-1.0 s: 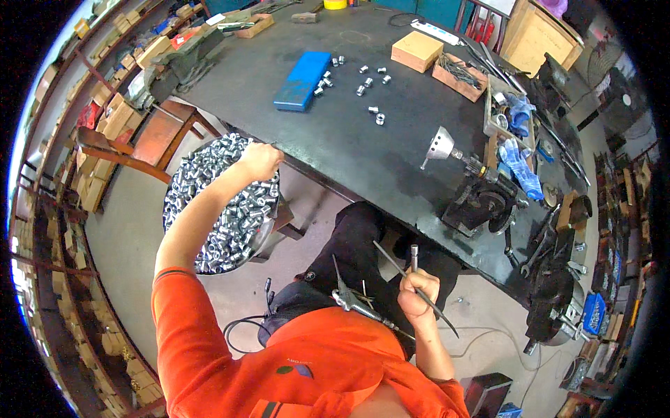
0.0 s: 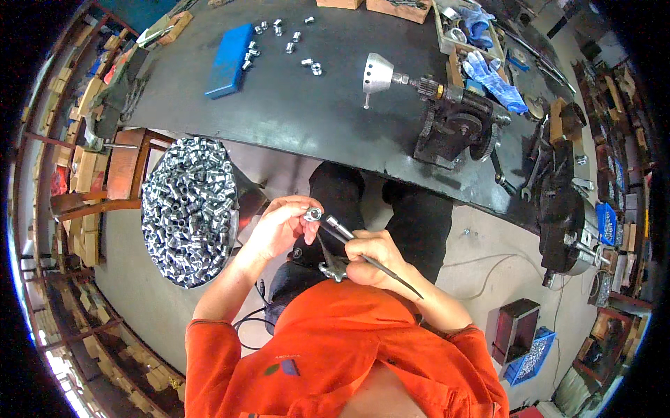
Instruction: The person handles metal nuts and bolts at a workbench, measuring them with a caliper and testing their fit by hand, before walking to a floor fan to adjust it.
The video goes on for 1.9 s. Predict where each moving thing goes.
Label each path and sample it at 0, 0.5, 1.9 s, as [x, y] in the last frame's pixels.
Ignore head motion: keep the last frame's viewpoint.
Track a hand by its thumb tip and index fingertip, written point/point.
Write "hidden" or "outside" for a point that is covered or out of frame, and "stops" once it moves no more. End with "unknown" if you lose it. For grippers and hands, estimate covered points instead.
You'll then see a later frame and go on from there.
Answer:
small silver metal fitting: [313, 214] [322, 217] [286, 212]
long thin dark file: [375, 262] [372, 264] [360, 252]
steel threaded gauge rod: [340, 228] [340, 230] [327, 220]
left hand: [303, 205]/[319, 210] [324, 225]/[333, 211] [288, 215]/[286, 206]
right hand: [350, 269]/[363, 263] [348, 269]/[359, 263] [337, 262]/[355, 254]

